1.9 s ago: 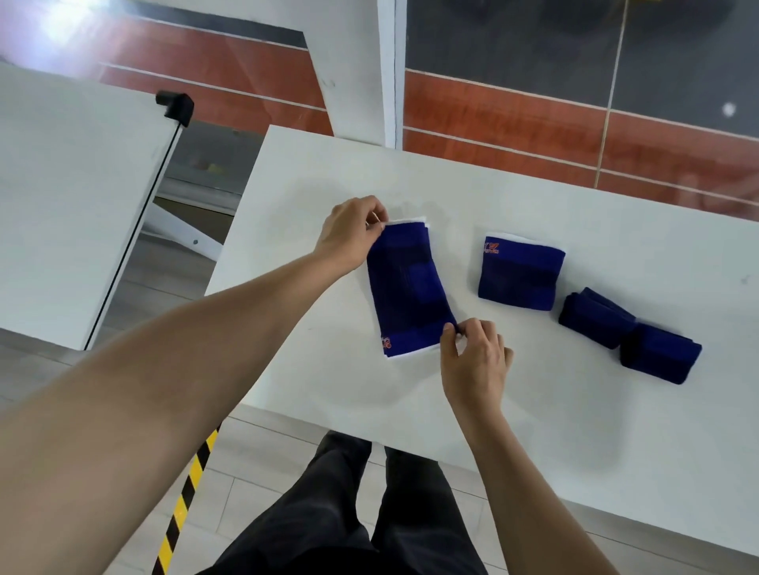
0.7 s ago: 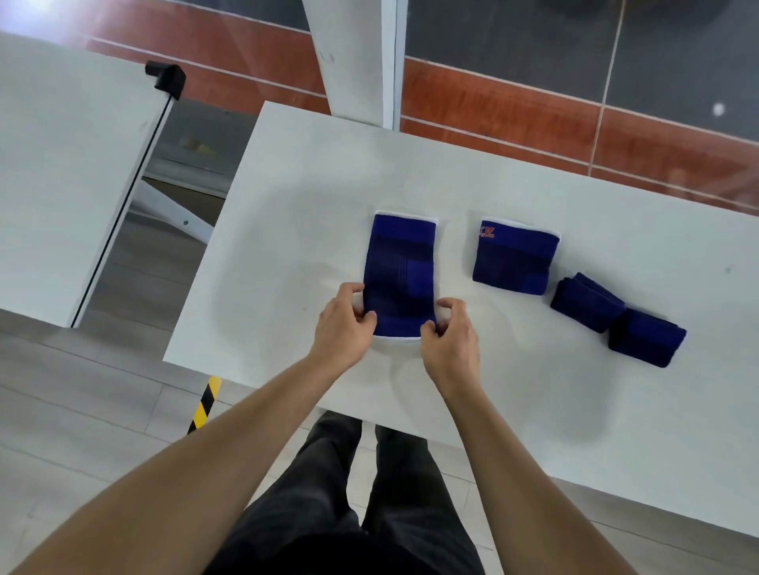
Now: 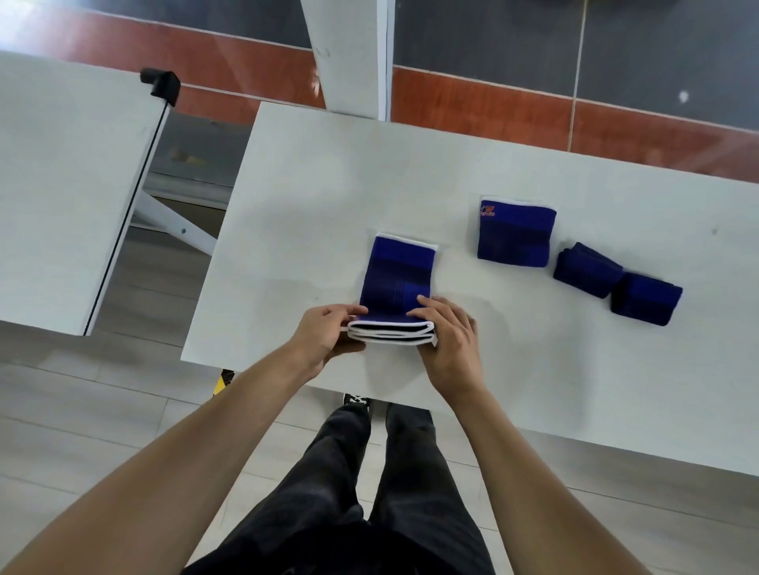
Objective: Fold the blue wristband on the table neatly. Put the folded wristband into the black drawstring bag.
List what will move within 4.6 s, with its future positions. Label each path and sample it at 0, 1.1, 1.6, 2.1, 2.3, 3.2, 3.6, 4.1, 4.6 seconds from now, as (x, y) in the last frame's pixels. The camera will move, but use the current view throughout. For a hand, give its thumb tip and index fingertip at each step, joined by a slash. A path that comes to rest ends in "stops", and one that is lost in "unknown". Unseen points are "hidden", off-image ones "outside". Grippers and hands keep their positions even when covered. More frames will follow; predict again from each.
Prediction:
large blue wristband with white trim: (396, 288) (406, 287) (411, 290) (413, 292) (431, 285) (522, 229) (528, 231) (515, 229) (515, 229)
small folded blue wristband: (588, 269) (588, 269) (588, 269) (588, 269) (588, 269) (588, 269) (588, 269) (590, 282) (568, 301)
small folded blue wristband: (645, 298) (645, 298) (645, 298) (645, 298) (645, 298) (645, 298) (645, 298) (629, 285) (629, 304)
left hand: (345, 321)/(364, 310) (377, 281)/(365, 298) (390, 300)/(402, 267) (382, 283)/(381, 268) (398, 277)/(398, 262) (495, 203)/(487, 198) (513, 242)/(524, 210) (596, 273)/(620, 233) (562, 303)/(584, 277)
right hand: (416, 335)/(412, 312) (432, 282)/(440, 295) (430, 294)/(439, 275) (442, 285)/(446, 286) (468, 274)/(465, 275) (557, 218)/(570, 199) (563, 218)/(563, 196) (635, 287)/(643, 250) (637, 325)/(653, 297)

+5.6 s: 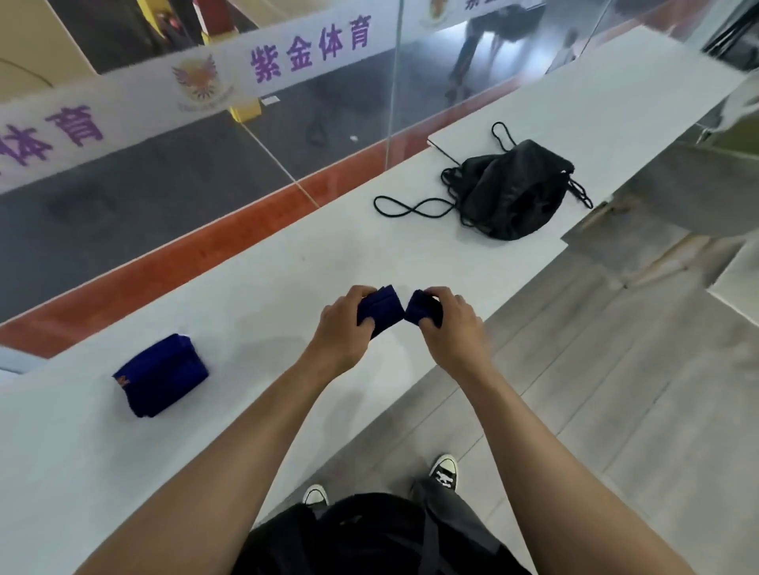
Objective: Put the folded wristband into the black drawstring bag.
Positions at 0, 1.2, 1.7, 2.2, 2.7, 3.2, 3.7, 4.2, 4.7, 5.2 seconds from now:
small folded blue wristband: (379, 309) (538, 225) (526, 246) (518, 211) (486, 197) (479, 185) (486, 192) stops
small folded blue wristband: (423, 308) (586, 201) (533, 177) (513, 155) (519, 165) (527, 166) (535, 167) hidden hidden hidden
black drawstring bag: (512, 190) (512, 190) (484, 205) (470, 204) (459, 215) (462, 228) (464, 241) stops
left hand: (372, 320)/(383, 295) (545, 215)/(539, 200) (535, 231)/(522, 224) (532, 195)/(519, 194) (501, 185)/(495, 182) (492, 169)/(482, 165) (500, 181)/(487, 179) (501, 186)/(489, 178) (505, 199)/(488, 186) (517, 175)/(496, 141)
right hand: (435, 317)/(432, 291) (595, 203)/(581, 188) (540, 176)/(514, 165) (522, 161)/(502, 146) (520, 169)/(508, 163) (540, 196)/(523, 199) (537, 173)/(525, 170) (518, 207)/(504, 199) (525, 210)/(507, 199) (511, 197)/(494, 184)

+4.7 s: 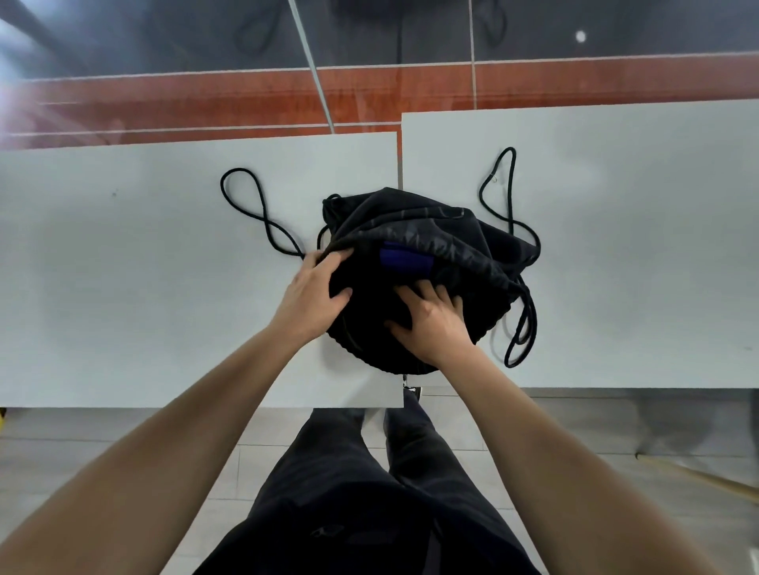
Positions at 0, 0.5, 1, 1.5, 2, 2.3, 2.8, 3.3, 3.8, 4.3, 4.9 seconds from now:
large blue wristband with white trim: hidden hidden hidden outside outside outside outside outside outside outside (11, 284)
black drawstring bag: (417, 279) (414, 276) (414, 276) (404, 282) (401, 277) stops
left hand: (346, 294)/(350, 256) (352, 279)/(364, 202) (342, 295)/(352, 225) (297, 275)/(305, 247) (30, 359)/(35, 325) outside outside outside outside outside outside
right hand: (389, 322)/(397, 287) (389, 290)/(392, 253) (393, 286)/(392, 250) (352, 247)/(344, 231) (105, 308)/(98, 286) outside outside outside outside outside outside/(29, 287)

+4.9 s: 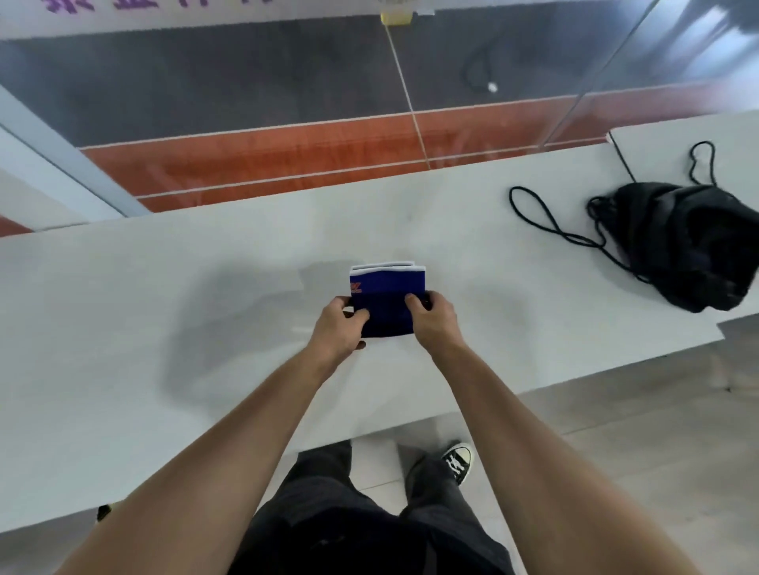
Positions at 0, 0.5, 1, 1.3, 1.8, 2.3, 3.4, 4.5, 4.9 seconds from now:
large blue wristband with white trim: (387, 301) (579, 343) (728, 337) outside (748, 257) (719, 243) (713, 229) (739, 221) hidden
large blue wristband with white trim: (384, 264) (589, 306) (748, 300) outside (754, 223) (719, 215) hidden hidden hidden
black drawstring bag: (688, 243) (688, 243) (688, 243) (688, 243) (688, 243) (688, 237) (676, 224) (722, 224) (751, 223)
left hand: (367, 311)/(363, 303) (569, 354)/(556, 340) (732, 341)/(715, 324) outside (744, 265)/(725, 256) (706, 262)/(688, 248) (675, 262)/(661, 234) (692, 241)/(687, 244) (692, 215)/(697, 256)
right hand: (417, 294)/(417, 298) (613, 340)/(601, 343) outside/(744, 336) outside outside/(754, 248) (742, 235)/(729, 235) (739, 208)/(733, 203) outside outside

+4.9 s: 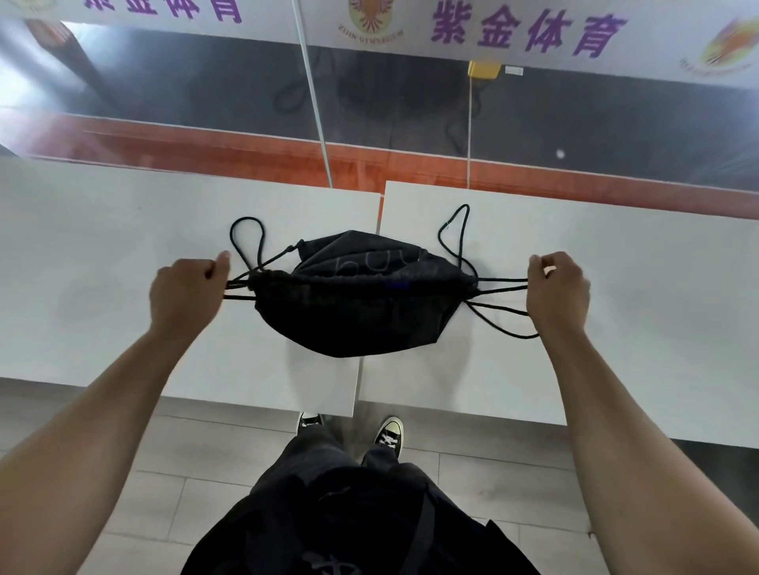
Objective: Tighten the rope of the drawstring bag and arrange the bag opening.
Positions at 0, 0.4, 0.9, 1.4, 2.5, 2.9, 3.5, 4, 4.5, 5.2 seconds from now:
black drawstring bag: (362, 294) (373, 299) (375, 303) (379, 302) (378, 297) (378, 296) (388, 277) (455, 289) outside hidden
left hand: (221, 253)/(212, 295) (237, 251)/(233, 267) (306, 302)/(297, 317) (319, 334)/(331, 304) (260, 256)/(250, 249) (345, 333)/(336, 295) (341, 250)/(347, 246) (418, 219)/(413, 205) outside unknown
right hand: (542, 257)/(542, 268) (509, 287)/(512, 295) (450, 291)/(446, 308) (478, 277)/(464, 273) (486, 257)/(487, 247) (404, 317)/(418, 298) (442, 275)/(437, 278) (524, 345)/(522, 322) outside unknown

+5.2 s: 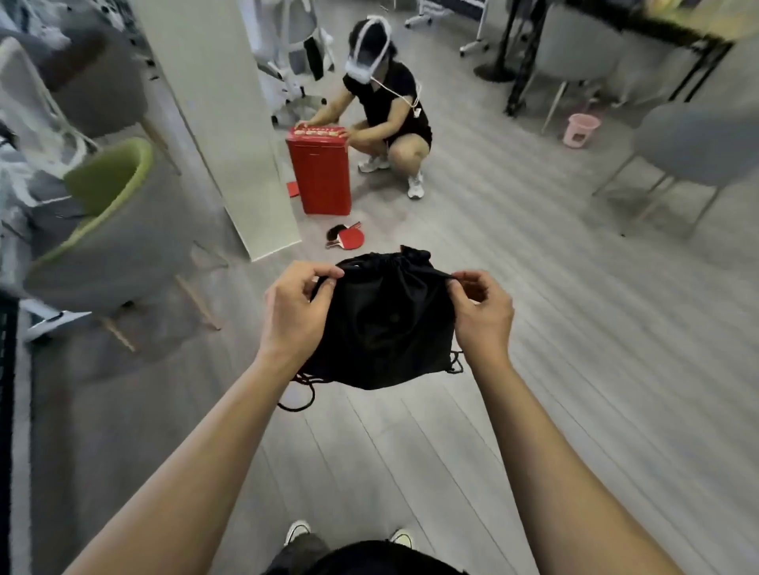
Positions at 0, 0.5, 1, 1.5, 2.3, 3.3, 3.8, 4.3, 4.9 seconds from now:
black drawstring bag: (385, 318) (549, 251) (617, 135) (615, 73) (563, 3) outside outside outside outside
left hand: (330, 282)/(341, 275) (520, 212)/(532, 204) (582, 117)/(594, 106) (587, 57)/(597, 48) outside outside outside outside outside
right hand: (451, 281)/(449, 279) (610, 231)/(614, 223) (662, 123)/(668, 115) (646, 58)/(649, 51) outside outside outside outside outside

